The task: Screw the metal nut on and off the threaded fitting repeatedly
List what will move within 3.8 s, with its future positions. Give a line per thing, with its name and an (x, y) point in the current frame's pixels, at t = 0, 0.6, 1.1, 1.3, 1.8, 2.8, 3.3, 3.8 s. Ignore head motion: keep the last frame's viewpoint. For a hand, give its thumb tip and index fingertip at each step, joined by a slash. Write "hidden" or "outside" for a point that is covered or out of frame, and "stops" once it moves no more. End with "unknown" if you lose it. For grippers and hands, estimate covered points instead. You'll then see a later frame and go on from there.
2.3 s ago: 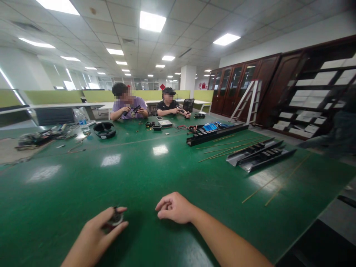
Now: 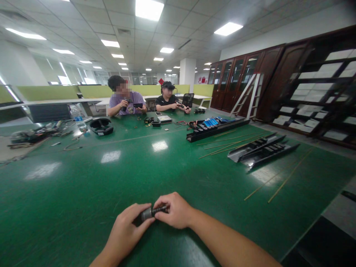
right hand: (157, 217)/(154, 212) (158, 217)/(155, 211) (158, 215)/(156, 211) (158, 214)/(157, 210) (159, 214)/(158, 209) (161, 212)/(161, 207) stops

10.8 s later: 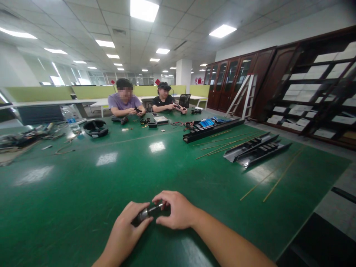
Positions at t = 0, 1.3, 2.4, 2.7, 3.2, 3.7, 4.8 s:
left hand: (149, 218)/(150, 206) (151, 221)/(150, 215) (150, 221)/(149, 213) (150, 221)/(149, 213) (150, 221)/(149, 213) (150, 220)/(149, 212) (147, 219)/(146, 211)
right hand: (158, 224)/(152, 204) (156, 221)/(153, 216) (157, 220)/(154, 215) (157, 220)/(154, 215) (157, 220)/(155, 215) (156, 220)/(156, 214) (158, 215)/(158, 210)

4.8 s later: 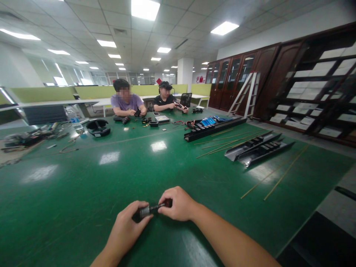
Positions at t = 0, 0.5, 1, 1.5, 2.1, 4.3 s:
left hand: (149, 215)/(148, 208) (149, 214)/(147, 206) (148, 213)/(147, 206) (147, 214)/(146, 206) (148, 213)/(147, 206) (146, 238)/(157, 221)
right hand: (160, 211)/(159, 207) (160, 210)/(161, 206) (161, 209)/(161, 205) (163, 208)/(162, 205) (163, 208)/(162, 205) (156, 230)/(157, 226)

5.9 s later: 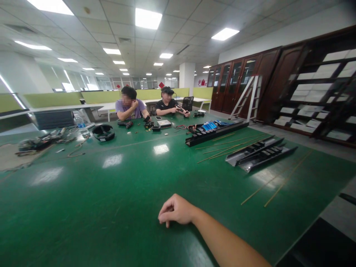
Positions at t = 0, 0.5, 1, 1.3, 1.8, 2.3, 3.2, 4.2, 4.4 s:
black and silver threaded fitting with nut: hidden hidden hidden (147, 210) (149, 214) (153, 218) stops
right hand: (160, 222)/(159, 221) (160, 224)/(159, 222) (160, 224)/(159, 221) (163, 214)/(158, 198) (161, 219)/(156, 204) (160, 223)/(157, 213) (158, 220)/(156, 213) stops

